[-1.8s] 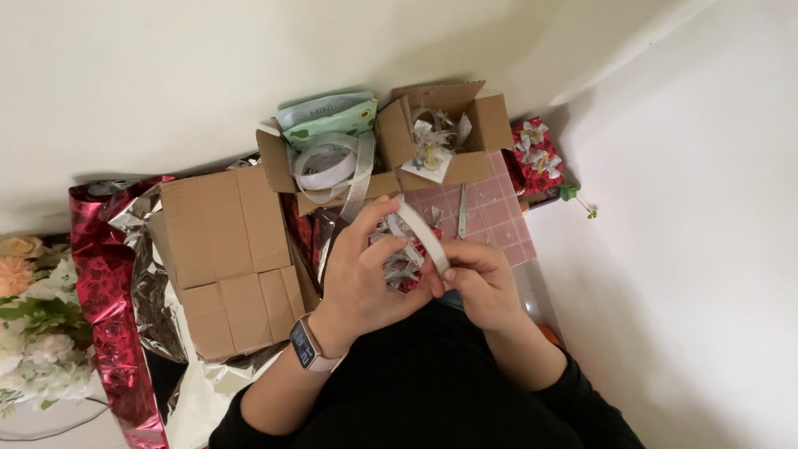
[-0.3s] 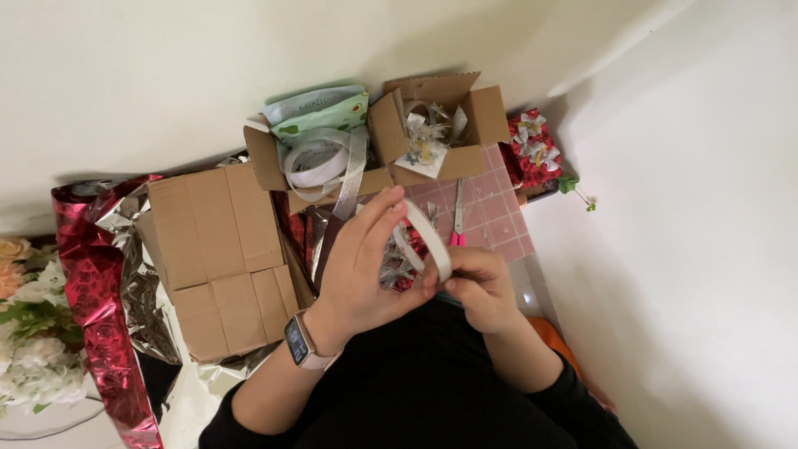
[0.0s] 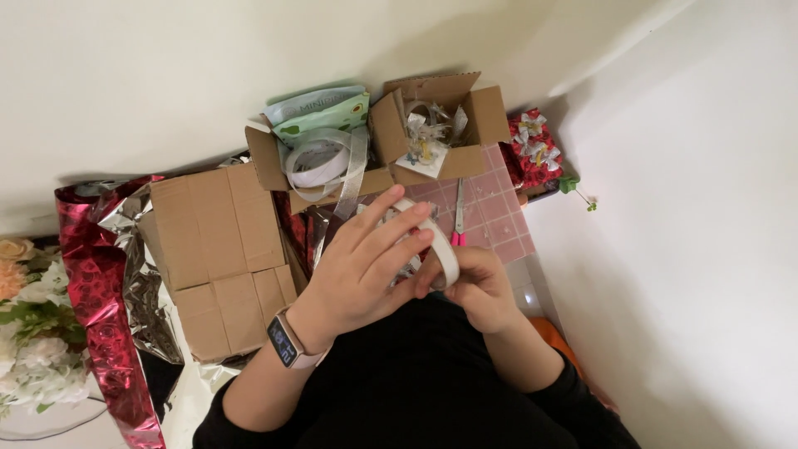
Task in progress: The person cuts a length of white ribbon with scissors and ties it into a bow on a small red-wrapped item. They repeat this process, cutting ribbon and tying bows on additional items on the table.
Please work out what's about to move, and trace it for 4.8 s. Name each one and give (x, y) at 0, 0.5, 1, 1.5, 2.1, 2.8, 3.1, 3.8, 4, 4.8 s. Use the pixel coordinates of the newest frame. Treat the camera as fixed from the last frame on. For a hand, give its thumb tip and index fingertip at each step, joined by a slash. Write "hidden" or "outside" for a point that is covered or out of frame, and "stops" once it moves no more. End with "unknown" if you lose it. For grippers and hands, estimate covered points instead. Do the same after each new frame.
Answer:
roll of clear tape: (428, 244) (435, 245) (424, 239) (421, 243) (423, 249) (413, 241) (412, 245) (420, 244) (414, 245) (409, 255)
left hand: (437, 262)/(439, 229) (438, 263)/(457, 242) (437, 259)/(429, 218) (440, 268)/(403, 201) (426, 266)/(451, 249) (440, 276)/(391, 198) (438, 282)/(394, 204) (419, 256)/(447, 235) (414, 258)/(440, 233) (427, 282)/(428, 222)
right hand: (439, 290)/(422, 287) (456, 279)/(444, 259) (441, 274)/(429, 280) (437, 281)/(435, 282) (443, 279)/(434, 280) (431, 282)/(417, 277) (429, 285)/(416, 275) (441, 274)/(431, 281) (429, 265)/(422, 262) (441, 248)/(440, 248)

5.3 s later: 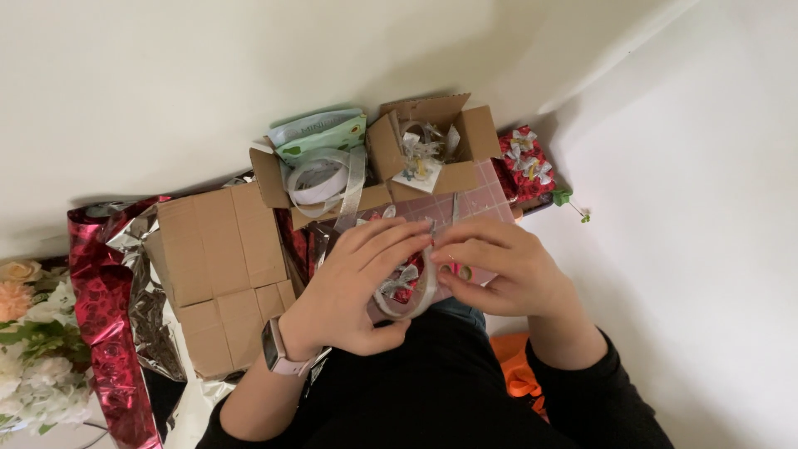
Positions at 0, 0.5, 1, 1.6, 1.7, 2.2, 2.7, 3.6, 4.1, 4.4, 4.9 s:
roll of clear tape: (404, 282) (396, 284) (393, 285) (390, 284) (388, 280) (390, 271) (389, 258) (467, 320) (489, 297) (474, 312) (473, 290)
left hand: (413, 323)/(431, 238) (383, 324)/(399, 256) (380, 325)/(394, 257) (374, 328)/(394, 256) (376, 327)/(397, 253) (379, 318)/(393, 249) (390, 296)/(391, 240) (436, 365)/(497, 309) (516, 322)/(531, 263) (512, 337)/(520, 253) (508, 318)/(514, 220)
right hand: (438, 266)/(435, 258) (431, 282)/(424, 286) (428, 283)/(422, 285) (423, 273)/(412, 281) (422, 271)/(413, 276) (421, 265)/(408, 253) (430, 251)/(427, 246) (518, 230)/(517, 235) (522, 220)/(529, 215) (524, 231)/(525, 230) (490, 244)/(481, 228)

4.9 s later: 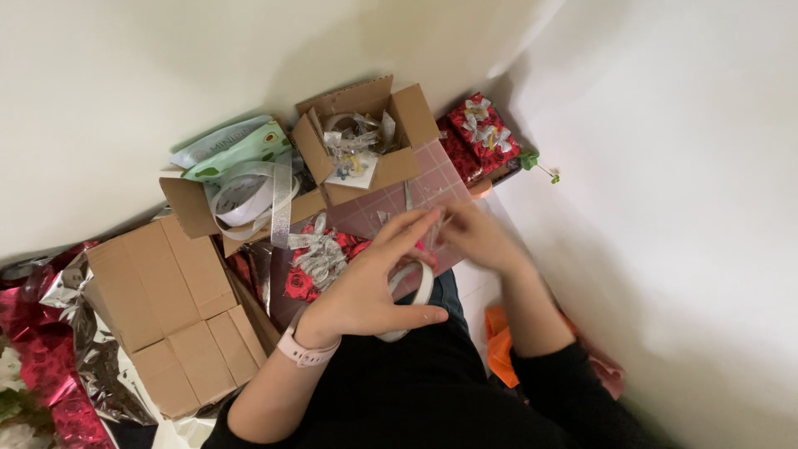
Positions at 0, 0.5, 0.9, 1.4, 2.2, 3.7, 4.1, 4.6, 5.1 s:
roll of clear tape: (405, 298) (412, 282) (410, 284) (414, 287) (426, 257) hidden hidden hidden hidden
pink-handled scissors: (418, 239) (416, 238) (484, 248) (488, 270) (485, 242) (342, 215) stops
left hand: (445, 322)/(439, 215) (449, 320)/(429, 197) (448, 310)/(428, 193) (453, 312)/(439, 198) (451, 272)/(435, 183) (372, 280)/(376, 260) (309, 304)/(305, 256) (269, 279)/(260, 261) (305, 277)/(297, 271)
right hand: (440, 233)/(429, 218) (410, 270)/(415, 236) (479, 292)/(478, 229) (499, 320)/(473, 280) (480, 275)/(472, 246) (378, 264)/(373, 248) (315, 255)/(309, 252) (323, 250)/(327, 238) (329, 262)/(326, 243)

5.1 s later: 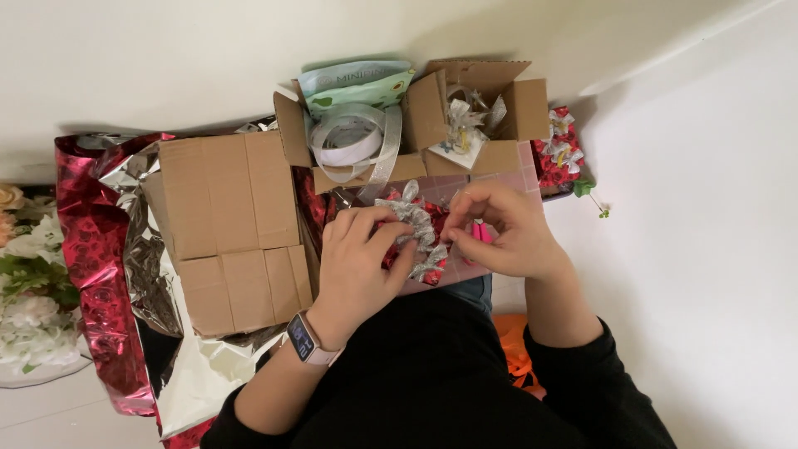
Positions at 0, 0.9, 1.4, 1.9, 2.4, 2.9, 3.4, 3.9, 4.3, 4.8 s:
left hand: (410, 241)/(407, 233) (404, 246)/(405, 243) (401, 247)/(402, 244) (401, 248)/(402, 244) (402, 249)/(403, 246) (401, 251)/(401, 247) (400, 247)/(403, 247) (403, 253)/(405, 249) (406, 253)/(408, 251) (401, 254)/(410, 236)
right hand: (448, 234)/(458, 215) (424, 242)/(422, 228) (419, 249)/(408, 230) (424, 250)/(406, 233) (423, 248)/(407, 224) (419, 238)/(405, 218) (416, 236)/(399, 216) (404, 217)/(387, 215) (401, 220)/(401, 209) (396, 200)/(399, 195)

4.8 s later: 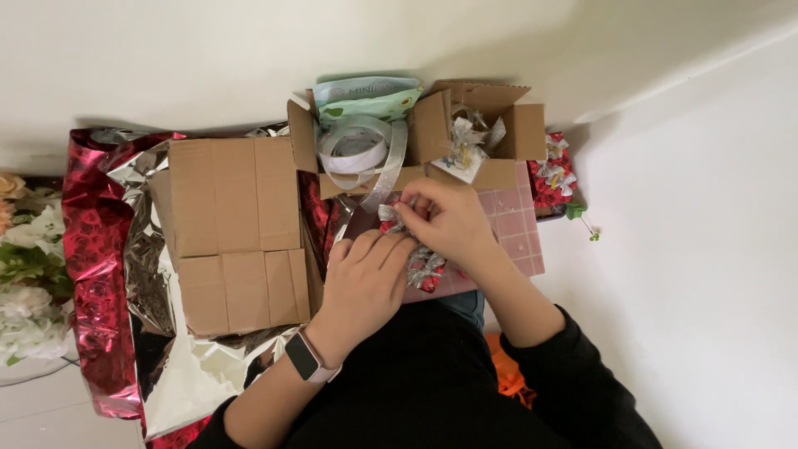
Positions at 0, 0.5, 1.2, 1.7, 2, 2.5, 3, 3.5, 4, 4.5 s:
short piece of silver-white ribbon: hidden hidden hidden hidden hidden hidden (481, 130) (502, 154) (490, 186) (476, 220)
small white packet with gold decorations: (460, 161) (460, 161) (460, 161) (460, 161) (460, 161) (468, 153) (476, 146) stops
left hand: (403, 259)/(412, 242) (404, 259)/(417, 246) (416, 247)/(415, 206) (406, 238)/(423, 207) (475, 214)/(487, 190) (475, 141)/(478, 130) (468, 123)/(461, 128) (490, 152)/(484, 151) (485, 179)/(493, 154) (469, 243)/(476, 224)
right hand: (400, 207)/(404, 203) (411, 201)/(413, 194) (424, 270)/(421, 250) (413, 311)/(416, 256) (475, 234)/(476, 213) (486, 161)/(489, 148) (507, 148)/(505, 138) (505, 180)/(509, 169) (459, 229)/(462, 216) (478, 230)/(478, 217)

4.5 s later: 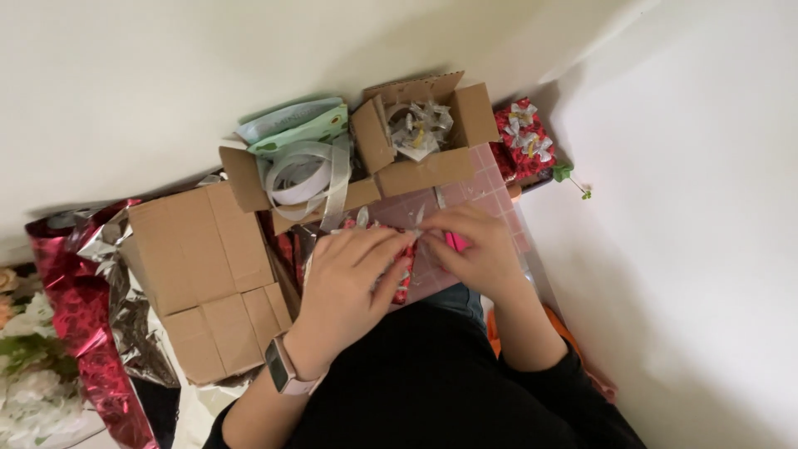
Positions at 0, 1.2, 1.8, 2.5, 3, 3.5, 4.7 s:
short piece of silver-white ribbon: (415, 232) (378, 310) (393, 283) (377, 257) (389, 262) (393, 252) (364, 248)
left hand: (406, 260)/(408, 241) (375, 337)/(374, 331) (376, 305)/(355, 318) (382, 284)/(383, 274) (389, 291)/(385, 283) (388, 283)/(394, 279) (373, 272)/(378, 275)
right hand: (426, 237)/(421, 226) (391, 269)/(391, 259) (413, 252)/(422, 255) (374, 271)/(380, 209) (376, 249)/(385, 237) (378, 252)/(374, 237) (349, 235)/(356, 190)

